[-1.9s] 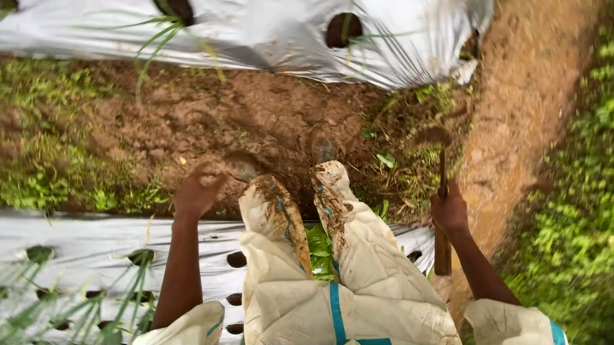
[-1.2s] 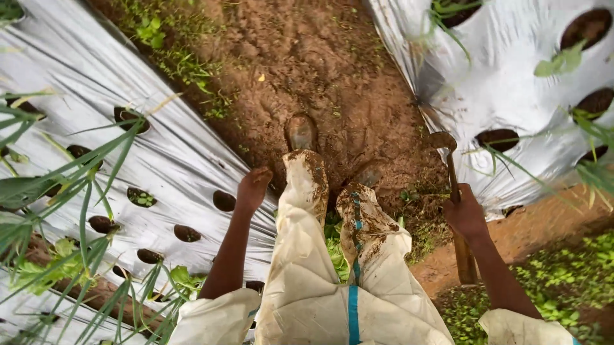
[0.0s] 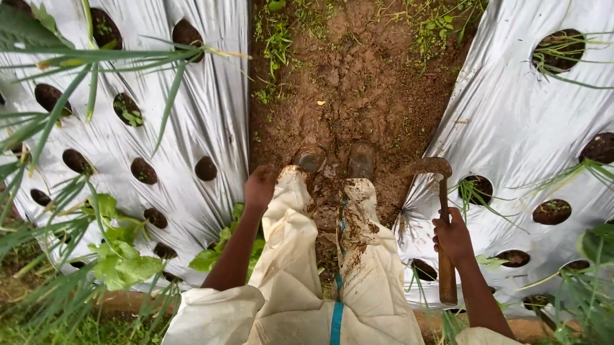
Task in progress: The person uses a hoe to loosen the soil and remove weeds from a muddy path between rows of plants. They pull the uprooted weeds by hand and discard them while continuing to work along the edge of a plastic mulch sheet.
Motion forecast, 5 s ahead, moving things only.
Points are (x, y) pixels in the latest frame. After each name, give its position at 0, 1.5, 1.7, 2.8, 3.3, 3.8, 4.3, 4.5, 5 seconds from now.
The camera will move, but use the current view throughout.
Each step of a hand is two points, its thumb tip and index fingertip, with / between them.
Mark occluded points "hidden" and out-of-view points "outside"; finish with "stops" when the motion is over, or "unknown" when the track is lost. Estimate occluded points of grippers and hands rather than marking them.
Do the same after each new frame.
sickle-shaped hoe with wooden handle: (444, 213) (331, 82) (333, 82) (317, 79) (316, 79) (313, 76) (311, 81) (313, 96) (313, 103)
left hand: (273, 171)/(272, 166) (290, 106)/(295, 91) (278, 97)/(282, 81) (262, 103)/(260, 103) (262, 108)/(260, 108) (263, 112)/(261, 111) (265, 114)/(265, 114) stops
right hand: (436, 220)/(438, 214) (331, 90)/(328, 83) (336, 93)/(333, 85) (319, 92)/(317, 85) (316, 92)/(313, 82) (313, 93)/(311, 84) (310, 97)/(308, 87) (319, 107)/(315, 100) (320, 113)/(316, 106)

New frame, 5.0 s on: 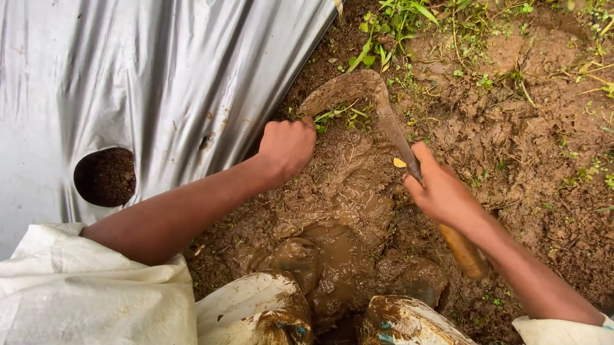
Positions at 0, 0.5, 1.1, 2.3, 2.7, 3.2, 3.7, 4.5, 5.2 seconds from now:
sickle-shaped hoe with wooden handle: (411, 161) (451, 119) (418, 163) (613, 162) (562, 160) (540, 162) (480, 172) (479, 157) (456, 159)
small bunch of green weeds: (334, 116) (335, 117) (342, 122) (431, 127) stops
left hand: (301, 140)/(299, 135) (303, 142)/(302, 137) (313, 154)/(300, 156) (399, 141)/(418, 94) (373, 126)/(376, 112) (365, 124)/(364, 123) (347, 131)/(354, 121) (345, 112)/(347, 106) (328, 104)/(337, 101)
right hand: (417, 187)/(412, 169) (431, 149)/(437, 130) (426, 190)/(420, 174) (576, 173)/(603, 169) (539, 180)/(547, 173) (520, 187)/(528, 182) (471, 194)/(474, 179) (461, 180)/(467, 172) (455, 187)/(454, 170)

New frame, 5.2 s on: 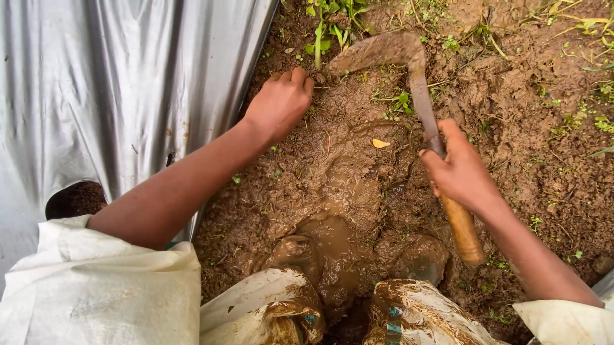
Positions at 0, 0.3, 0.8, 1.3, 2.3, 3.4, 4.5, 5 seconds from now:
sickle-shaped hoe with wooden handle: (430, 129) (420, 130) (410, 136) (430, 139) (424, 148) (486, 166) (576, 120) (570, 126)
small bunch of green weeds: (402, 103) (402, 103) (402, 103) (402, 103) (402, 103) (409, 106) (423, 86) (369, 114)
left hand: (293, 96)/(302, 90) (285, 97)/(295, 93) (280, 108)/(300, 96) (271, 113)/(291, 103) (285, 129)/(293, 122) (370, 128)/(379, 91) (405, 96)/(406, 93) (358, 112)/(371, 106)
right hand: (433, 159)/(430, 141) (415, 160)/(413, 146) (411, 157)/(407, 140) (432, 163)/(428, 150) (425, 177)/(421, 158) (478, 194)/(481, 177) (548, 133)/(565, 125) (545, 140)/(560, 130)

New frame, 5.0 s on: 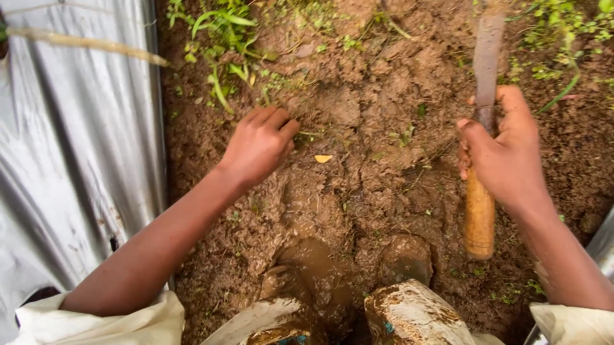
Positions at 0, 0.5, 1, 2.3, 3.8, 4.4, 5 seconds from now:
sickle-shaped hoe with wooden handle: (485, 101) (466, 114) (470, 113) (411, 130) (407, 172) (383, 188) (454, 117)
small bunch of green weeds: (299, 135) (273, 162) hidden hidden hidden hidden hidden
left hand: (287, 137)/(296, 129) (279, 168)/(280, 129) (256, 158)/(262, 149) (261, 105)/(278, 98) (281, 134)/(284, 133) (275, 172)/(280, 156) (317, 125)/(311, 90)
right hand: (466, 122)/(476, 107) (449, 135)/(458, 120) (451, 134)/(462, 122) (402, 155)/(406, 143) (413, 204)/(407, 183) (387, 211)/(380, 190) (444, 141)/(446, 133)

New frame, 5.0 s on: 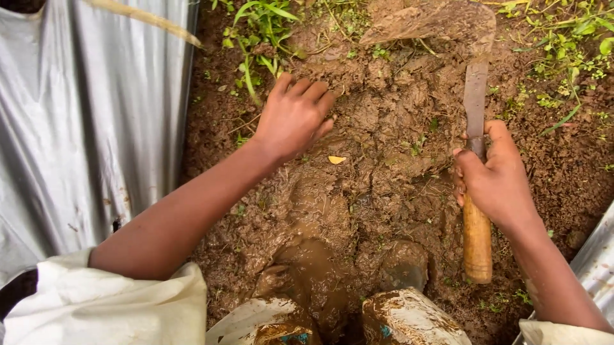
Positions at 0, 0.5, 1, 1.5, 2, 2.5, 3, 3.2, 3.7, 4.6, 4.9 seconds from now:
sickle-shaped hoe with wooden handle: (475, 129) (489, 125) (472, 136) (459, 147) (460, 139) (456, 142) (434, 157) (422, 162) (422, 173) (387, 170) (430, 150)
left hand: (336, 126)/(334, 92) (323, 94)/(329, 91) (303, 116)/(305, 118) (290, 151)/(288, 129) (318, 109)/(331, 96) (323, 124)/(326, 107) (277, 113)/(306, 105) (287, 120)/(300, 120) (262, 167)/(273, 152) (250, 153)/(251, 135) (253, 152)/(255, 137)
right hand: (463, 151)/(466, 144) (476, 149)/(480, 141) (461, 164)/(462, 152) (451, 171)/(450, 160) (450, 161)/(451, 152) (448, 163)/(447, 153) (427, 177)/(425, 167) (421, 188)/(417, 172) (425, 203)/(425, 197) (392, 197)/(387, 187) (429, 185)/(432, 183)

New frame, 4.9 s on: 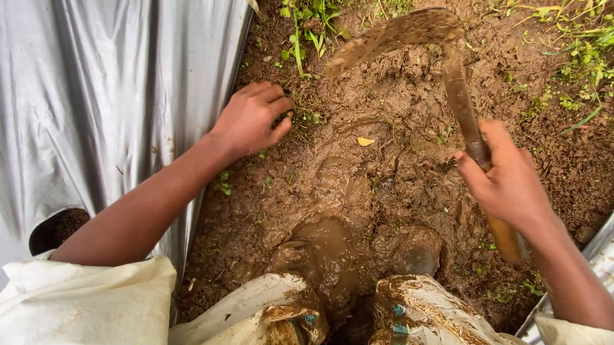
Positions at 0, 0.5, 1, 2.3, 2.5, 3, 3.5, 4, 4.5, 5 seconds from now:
sickle-shaped hoe with wooden handle: (468, 127) (447, 132) (482, 121) (478, 129) (477, 127) (490, 140) outside outside (498, 34) (475, 39)
left hand: (292, 118)/(294, 105) (328, 124)/(329, 102) (329, 112)/(327, 103) (285, 110)/(287, 99) (289, 107)/(287, 91) (344, 116)/(329, 98) (373, 88)/(362, 63) (385, 73)/(378, 57) (352, 55)/(356, 34) (322, 7)/outside
right hand: (463, 160)/(467, 158) (445, 159)/(445, 153) (472, 145)/(480, 141) (470, 150)/(475, 144) (471, 153)/(471, 142) (487, 163)/(483, 146) outside outside (486, 63)/(485, 47) (470, 63)/(465, 47)

